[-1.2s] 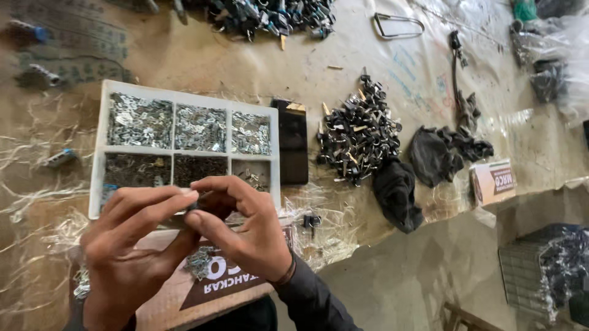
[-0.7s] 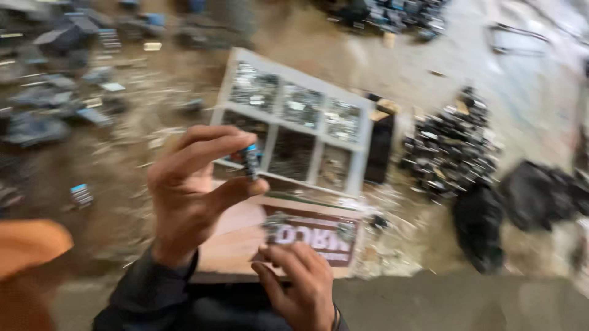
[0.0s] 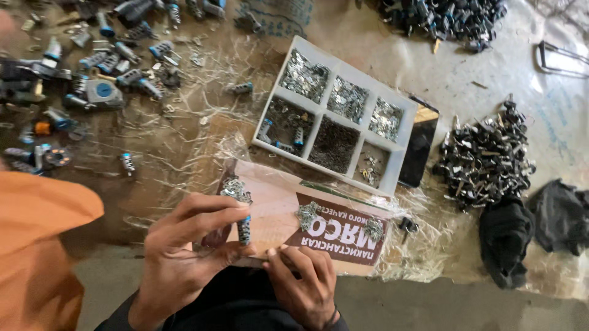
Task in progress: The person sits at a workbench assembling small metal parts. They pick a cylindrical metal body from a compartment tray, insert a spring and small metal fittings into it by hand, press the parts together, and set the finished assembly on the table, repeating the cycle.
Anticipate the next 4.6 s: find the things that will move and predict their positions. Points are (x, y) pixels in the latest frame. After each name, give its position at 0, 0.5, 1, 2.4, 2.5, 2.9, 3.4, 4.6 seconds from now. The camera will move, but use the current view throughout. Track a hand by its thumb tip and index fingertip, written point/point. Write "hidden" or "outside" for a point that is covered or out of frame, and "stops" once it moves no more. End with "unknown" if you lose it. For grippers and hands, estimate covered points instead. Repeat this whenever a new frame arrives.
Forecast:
grey lock cylinder with blue end: (245, 230) (282, 261) (285, 273) (281, 265) (292, 270) (302, 276) (305, 285) (316, 277)
small flat metal wafer: hidden hidden hidden (304, 271) (308, 265) (309, 277) (314, 283) hidden
left hand: (245, 245)/(243, 212) (281, 279)/(284, 243) (280, 288)/(287, 254) (277, 278)/(280, 249) (284, 283)/(291, 254) (294, 291)/(304, 259) (296, 300)/(309, 264) (308, 290)/(323, 260)
right hand: (268, 264)/(272, 251) (303, 261)/(313, 249) (291, 267)/(300, 264) (312, 277)/(309, 269) (316, 272)/(321, 264) (307, 275)/(322, 273) (310, 277)/(338, 286) (314, 273)/(356, 253)

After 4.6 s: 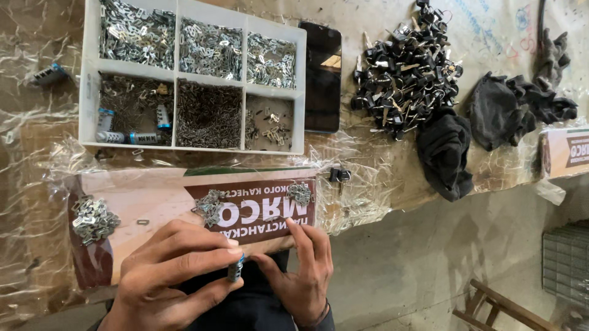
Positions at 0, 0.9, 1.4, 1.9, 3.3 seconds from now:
grey lock cylinder with blue end: (236, 268) (245, 272) stops
small flat metal wafer: hidden hidden (264, 271) (253, 265) hidden
right hand: (254, 253)/(290, 218) (289, 260)/(289, 257) (268, 276)/(279, 270) (256, 274)/(258, 271) (252, 274)/(264, 273)

